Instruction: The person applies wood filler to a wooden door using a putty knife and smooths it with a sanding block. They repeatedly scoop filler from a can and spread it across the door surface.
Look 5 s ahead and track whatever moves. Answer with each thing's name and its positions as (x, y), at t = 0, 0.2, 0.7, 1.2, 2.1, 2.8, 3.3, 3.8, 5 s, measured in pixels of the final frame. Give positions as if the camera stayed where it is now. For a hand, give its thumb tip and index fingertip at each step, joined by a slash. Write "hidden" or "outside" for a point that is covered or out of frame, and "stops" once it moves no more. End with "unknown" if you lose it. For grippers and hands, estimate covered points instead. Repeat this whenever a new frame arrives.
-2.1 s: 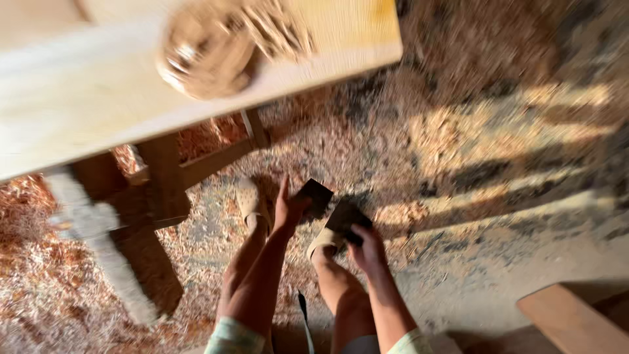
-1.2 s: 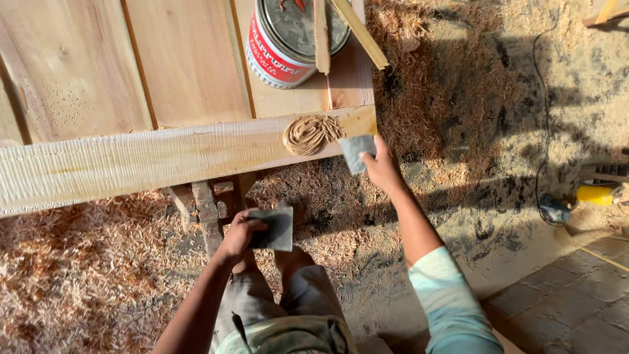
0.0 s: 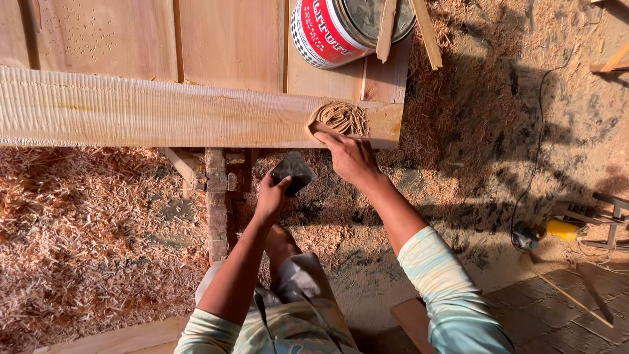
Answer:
dark square metal scraper: (293, 173) (295, 175) (318, 192) (326, 181) (264, 150) (273, 168) (242, 161) (239, 153) (233, 154)
gray square metal scraper: (327, 131) (316, 157) (358, 202) (377, 193) (310, 175) (274, 182) (246, 196) (249, 175) (271, 170)
left hand: (288, 179)/(287, 169) (292, 177)/(293, 169) (303, 206)/(306, 182) (311, 192)/(318, 174) (248, 156)/(250, 145) (254, 170)/(261, 160) (227, 164)/(238, 152) (224, 159)/(230, 149) (215, 164)/(217, 156)
right hand: (338, 144)/(318, 133) (333, 158)/(318, 151) (378, 213)/(372, 208) (391, 202)/(382, 195) (321, 187)/(314, 173) (301, 194)/(278, 186) (275, 177)/(248, 184) (275, 173)/(243, 178) (294, 176)/(262, 164)

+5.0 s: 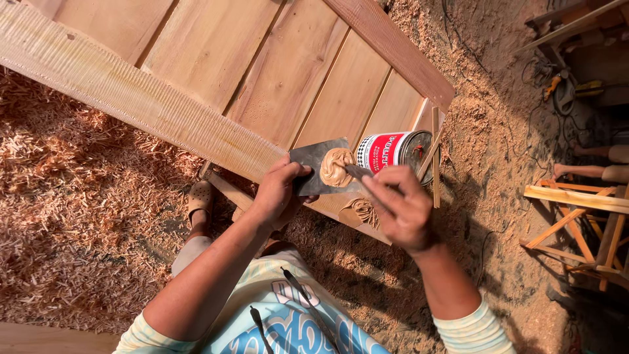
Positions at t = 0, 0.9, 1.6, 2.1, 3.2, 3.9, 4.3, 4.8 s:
dark square metal scraper: (320, 167) (292, 144) (280, 136) (287, 127) (278, 120) (247, 85) (235, 71) (184, 105)
gray square metal scraper: (366, 184) (361, 163) (317, 161) (323, 140) (310, 134) (257, 67) (254, 86) (256, 81)
left hand: (305, 168)/(307, 164) (280, 138)/(285, 138) (267, 134)/(273, 126) (273, 124)/(280, 117) (258, 113)/(265, 108) (234, 76)/(239, 85) (214, 57)/(222, 62) (171, 118)/(176, 110)
right hand: (376, 195)/(367, 176) (372, 163)/(368, 159) (313, 166)/(315, 152) (322, 137)/(314, 128) (319, 119)/(313, 118) (279, 64)/(259, 63) (270, 76)/(253, 81) (269, 82)/(252, 85)

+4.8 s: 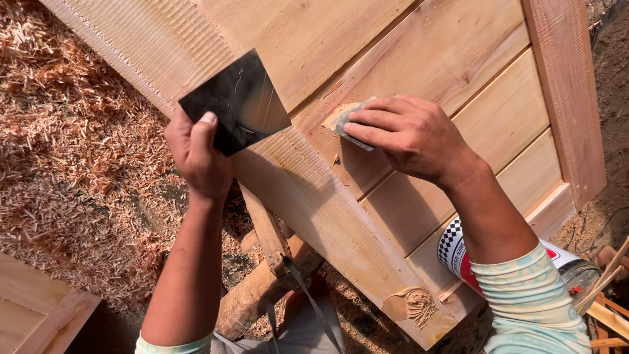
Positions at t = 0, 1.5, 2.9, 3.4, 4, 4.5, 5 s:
gray square metal scraper: (355, 124) (348, 105) (370, 93) (371, 93) (367, 105) (359, 125) (361, 152)
left hand: (209, 116)/(220, 106) (214, 132)/(221, 116) (212, 135)/(218, 113) (214, 134)/(219, 111) (212, 136)/(218, 116) (212, 134)/(218, 112) (210, 130)/(219, 111)
right hand: (370, 132)/(348, 127) (355, 129)/(340, 122) (374, 116)/(357, 110) (372, 114)/(358, 105) (378, 127)/(355, 117) (372, 147)/(348, 134) (375, 178)/(351, 155)

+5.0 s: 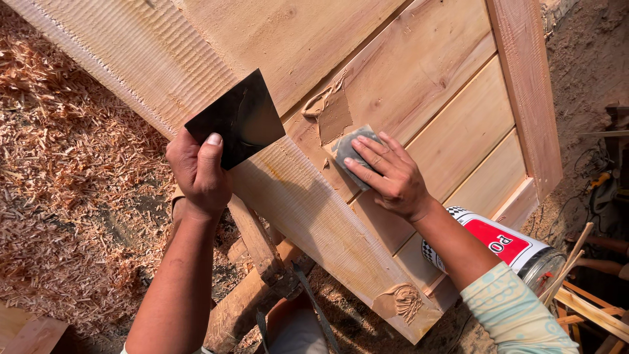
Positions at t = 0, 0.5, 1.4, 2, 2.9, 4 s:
gray square metal scraper: (356, 156) (332, 121) (344, 156) (374, 144) (365, 150) (356, 145)
left hand: (213, 137)/(220, 118) (214, 138)/(223, 124) (218, 135)/(226, 120) (217, 131)/(223, 111) (217, 132)/(220, 104) (214, 132)/(222, 113)
right hand: (369, 180)/(347, 160) (339, 137)/(325, 118) (348, 178)/(331, 163) (392, 163)/(372, 145) (373, 172)/(355, 156) (355, 165)/(345, 138)

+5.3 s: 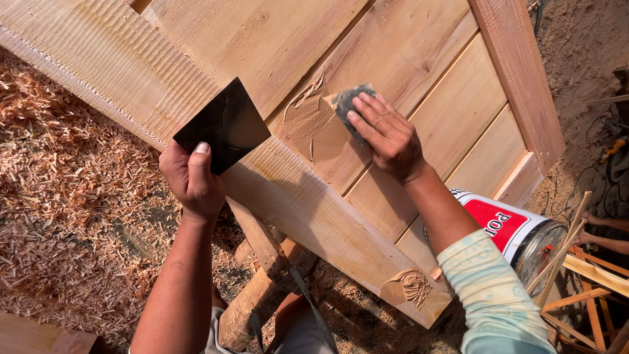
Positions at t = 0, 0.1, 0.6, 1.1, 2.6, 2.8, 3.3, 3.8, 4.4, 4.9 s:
dark square metal scraper: (224, 126) (224, 124) (223, 119) (222, 120) (282, 223) (283, 240) (277, 235) (230, 154) (214, 131) (216, 143)
gray square metal scraper: (355, 111) (352, 98) (348, 83) (349, 99) (395, 252) (397, 236) (373, 244) (366, 159) (334, 105) (334, 110)
left hand: (201, 145)/(209, 129) (200, 144)/(207, 124) (200, 140)/(203, 116) (200, 141)/(203, 120) (270, 214)/(266, 223) (267, 234)/(267, 244) (258, 232)/(261, 233) (208, 165)/(217, 153) (198, 155)/(201, 131) (199, 166)/(198, 139)
right hand: (362, 126)/(351, 111) (360, 114)/(349, 99) (356, 103)/(340, 87) (363, 118)/(342, 104) (400, 259)/(407, 247) (399, 245)/(404, 231) (384, 250)/(381, 236) (386, 178)/(375, 156) (354, 119)/(329, 114) (348, 125)/(331, 118)

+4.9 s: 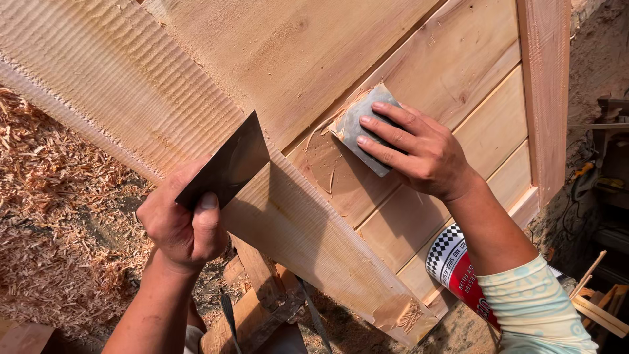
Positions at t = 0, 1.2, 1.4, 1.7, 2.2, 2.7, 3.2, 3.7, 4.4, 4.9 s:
gray square metal scraper: (366, 128) (364, 122) (365, 125) (367, 129) (370, 138) (377, 153) (379, 171) (383, 184) (408, 176) (398, 94)
left hand: (206, 192)/(204, 157) (202, 195)/(200, 159) (201, 195)/(199, 159) (200, 196)/(196, 157) (200, 192)/(201, 154) (205, 194)/(205, 159) (212, 198)/(212, 163) (215, 200)/(211, 162) (217, 188)/(222, 162) (213, 189)/(217, 158)
right hand: (379, 147)/(361, 137) (373, 144)/(358, 134) (374, 148)/(358, 136) (374, 150)/(360, 140) (374, 161)/(364, 147) (390, 174)/(370, 161) (388, 191)/(373, 178) (390, 205)/(376, 192) (422, 186)/(413, 165) (415, 112)/(401, 86)

